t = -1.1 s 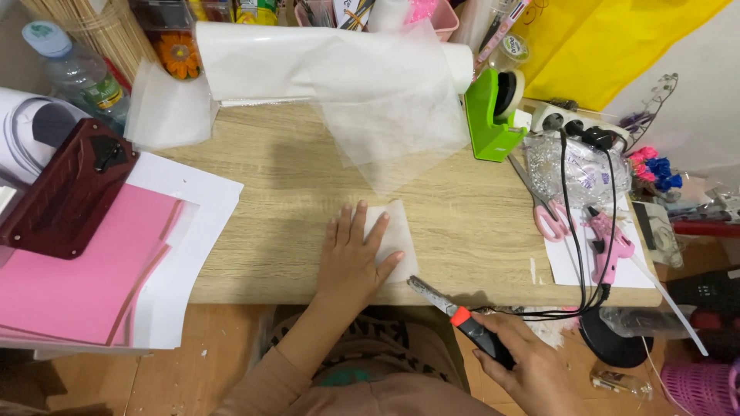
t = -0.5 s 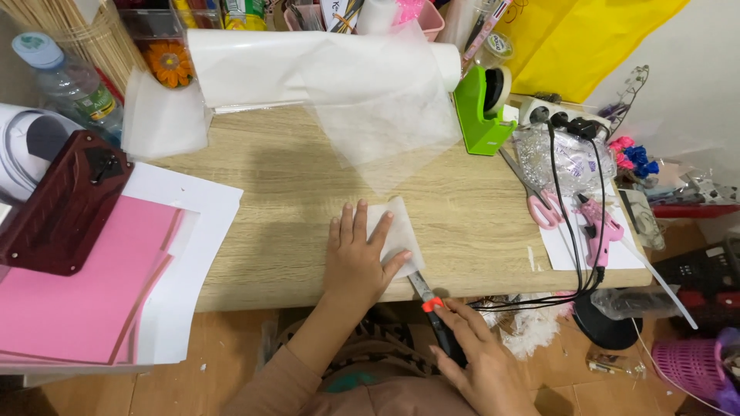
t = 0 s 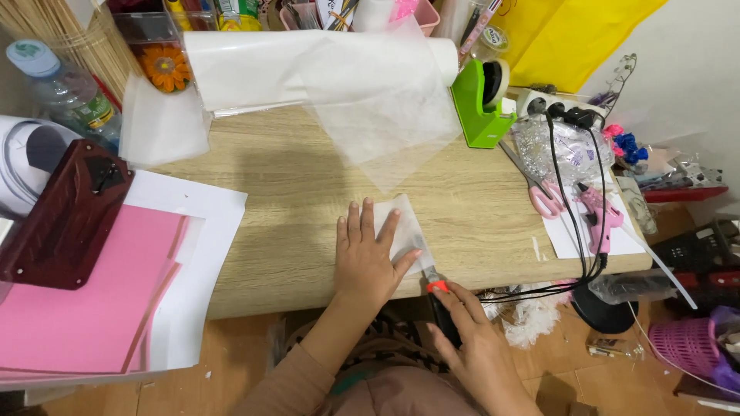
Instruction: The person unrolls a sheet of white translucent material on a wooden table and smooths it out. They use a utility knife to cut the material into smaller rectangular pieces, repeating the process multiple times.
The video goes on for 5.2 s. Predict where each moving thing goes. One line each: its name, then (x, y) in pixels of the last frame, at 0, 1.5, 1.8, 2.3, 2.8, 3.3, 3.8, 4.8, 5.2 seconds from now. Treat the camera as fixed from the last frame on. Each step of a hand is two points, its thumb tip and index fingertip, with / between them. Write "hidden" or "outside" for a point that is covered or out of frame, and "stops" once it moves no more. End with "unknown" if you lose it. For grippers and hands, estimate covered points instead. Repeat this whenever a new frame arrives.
black and orange utility knife: (438, 289) (472, 284) (471, 275) (483, 280) (468, 257) (488, 253) (482, 220) (495, 196) (514, 196)
right hand: (433, 328)/(435, 287) (468, 319)/(459, 289) (462, 311)/(451, 279) (479, 317)/(468, 286) (459, 289)/(446, 264) (475, 294)/(466, 266) (459, 266)/(446, 244) (456, 245)/(441, 223) (473, 249)/(462, 227)

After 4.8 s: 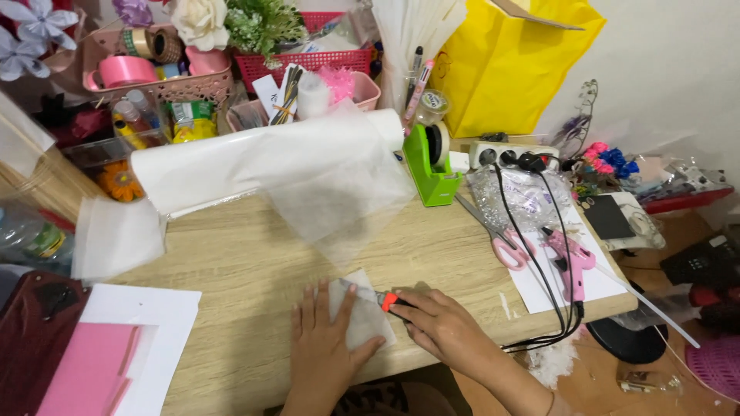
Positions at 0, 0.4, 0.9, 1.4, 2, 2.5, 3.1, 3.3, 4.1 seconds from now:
black and orange utility knife: (392, 304) (414, 300) (381, 299) (430, 267) (406, 296) stops
small folded white translucent sheet: (361, 313) (361, 313) (361, 313) (361, 313) (361, 313) (359, 314) (356, 319) (336, 324) (163, 239)
left hand: (383, 340)/(353, 287) (382, 338)/(353, 287) (384, 340)/(352, 287) (384, 339)/(351, 287) (385, 336)/(344, 285) (380, 338)/(341, 284) (333, 349)/(260, 297) (296, 339)/(293, 315) (113, 242)/(108, 236)
right hand: (407, 324)/(388, 303) (426, 325)/(410, 304) (405, 318)/(387, 298) (450, 290)/(441, 262) (356, 307)/(355, 255) (360, 312)/(360, 261) (367, 306)/(369, 255) (349, 307)/(344, 254) (295, 264)/(285, 234)

